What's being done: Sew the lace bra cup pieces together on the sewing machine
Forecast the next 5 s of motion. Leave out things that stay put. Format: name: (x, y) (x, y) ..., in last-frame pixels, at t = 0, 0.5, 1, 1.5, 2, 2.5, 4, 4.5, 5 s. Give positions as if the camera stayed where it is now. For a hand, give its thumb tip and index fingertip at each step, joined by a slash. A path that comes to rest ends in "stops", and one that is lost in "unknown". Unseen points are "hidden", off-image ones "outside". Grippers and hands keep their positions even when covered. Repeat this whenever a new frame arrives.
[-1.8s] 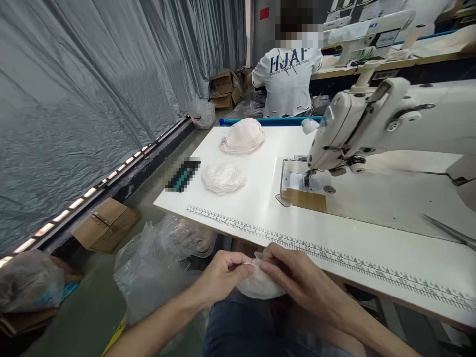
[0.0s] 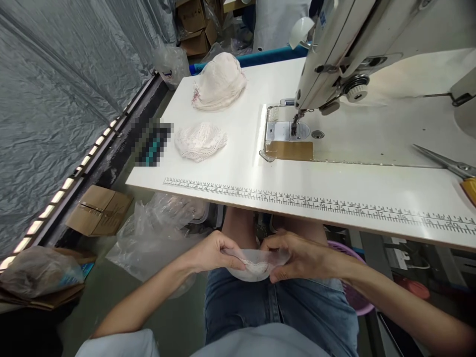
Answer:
pale lace and mesh bra cup piece: (254, 265) (256, 262) (262, 264) (261, 263) (262, 263) (265, 262) (275, 253) (275, 249) (272, 250)
left hand: (248, 269)/(250, 264) (248, 267)/(246, 264) (256, 268)/(256, 265) (262, 269)/(263, 264) (267, 266)/(266, 264) (266, 267)/(264, 264) (270, 259)/(267, 250) (273, 252)/(269, 248) (269, 253)/(268, 247)
right hand: (269, 281)/(266, 268) (269, 272)/(274, 272) (279, 271)/(276, 274) (273, 266)/(279, 272) (278, 272)/(279, 273) (279, 263)/(282, 271) (278, 257)/(284, 260) (279, 250)/(288, 257) (277, 260)/(280, 260)

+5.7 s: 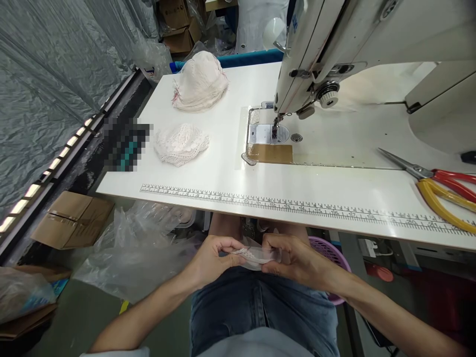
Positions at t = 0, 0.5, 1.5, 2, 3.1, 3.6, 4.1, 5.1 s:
pale lace and mesh bra cup piece: (254, 256) (256, 259) (256, 262) (251, 260) (246, 266) (247, 267) (241, 270) (240, 276)
left hand: (249, 258)/(250, 254) (250, 255)/(248, 256) (251, 268)/(251, 261) (249, 264)/(250, 260) (240, 276)/(240, 266) (242, 272)/(243, 267) (233, 271)/(235, 266) (229, 277)/(229, 274)
right hand: (261, 264)/(268, 263) (260, 269)/(268, 264) (265, 265)/(269, 269) (258, 264)/(266, 268) (258, 274)/(259, 274) (265, 264)/(264, 269) (257, 269)/(256, 270) (251, 276)/(248, 280)

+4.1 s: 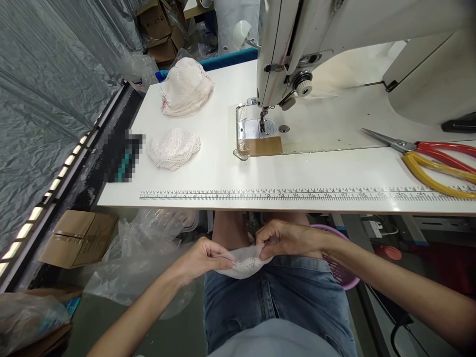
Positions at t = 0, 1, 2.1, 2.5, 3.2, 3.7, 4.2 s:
pale lace and mesh bra cup piece: (245, 263) (245, 269) (246, 270) (249, 271) (252, 272) (251, 274) (252, 270)
left hand: (237, 265)/(239, 261) (234, 271)/(234, 268) (231, 261)/(241, 265) (235, 279)/(241, 269) (237, 282)/(244, 268) (243, 277)/(246, 272) (242, 274)/(246, 270)
right hand: (260, 260)/(260, 262) (254, 267)/(253, 272) (258, 262)/(257, 269) (257, 263)/(261, 272) (255, 268)/(257, 276) (258, 271)/(257, 274) (256, 271)/(260, 273)

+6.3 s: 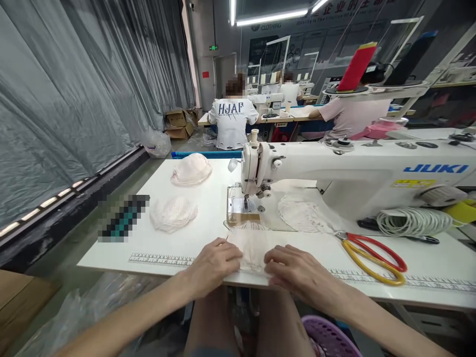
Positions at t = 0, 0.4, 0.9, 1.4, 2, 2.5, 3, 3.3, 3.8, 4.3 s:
left hand: (238, 261)/(241, 269) (244, 273)/(249, 279) (242, 273)/(249, 278) (242, 272)/(250, 275) (243, 270)/(249, 274) (244, 270)/(248, 273) (243, 271)/(248, 275) (244, 272)/(248, 276) stops
right hand: (270, 271)/(276, 281) (260, 250)/(256, 261) (258, 256)/(258, 265) (295, 245)/(291, 249) (271, 293)/(262, 294) (271, 293)/(263, 293) (300, 299)/(300, 290) (259, 273)/(253, 274) (271, 284)/(259, 283) (271, 281)/(257, 276)

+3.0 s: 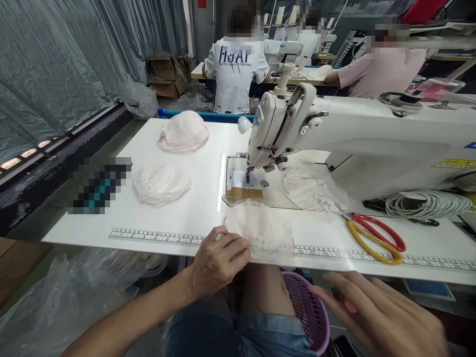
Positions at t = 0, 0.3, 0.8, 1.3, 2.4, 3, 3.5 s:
left hand: (244, 251)/(250, 254) (245, 252)/(249, 255) (245, 254)/(252, 255) (246, 254)/(252, 255) (248, 254)/(255, 252) (254, 257)/(260, 252) (252, 259)/(259, 253)
right hand: (308, 283)/(306, 271) (263, 255)/(255, 254) (278, 268)/(263, 264) (277, 264)/(260, 258) (279, 265)/(260, 259) (321, 302)/(292, 276) (318, 286)/(303, 280)

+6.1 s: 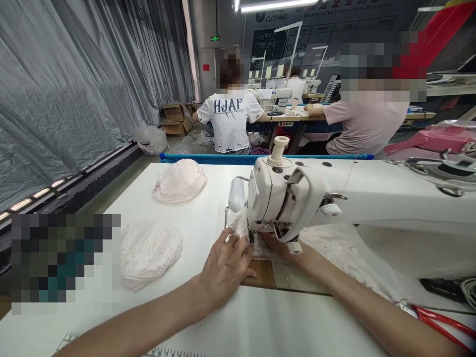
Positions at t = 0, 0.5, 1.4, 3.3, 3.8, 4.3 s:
pale lace and mesh bra cup piece: (251, 241) (249, 242) (254, 243) (234, 239) outside hidden
left hand: (264, 269)/(250, 253) (261, 267)/(253, 250) (240, 263)/(253, 255) (208, 247)/(209, 262) outside unknown

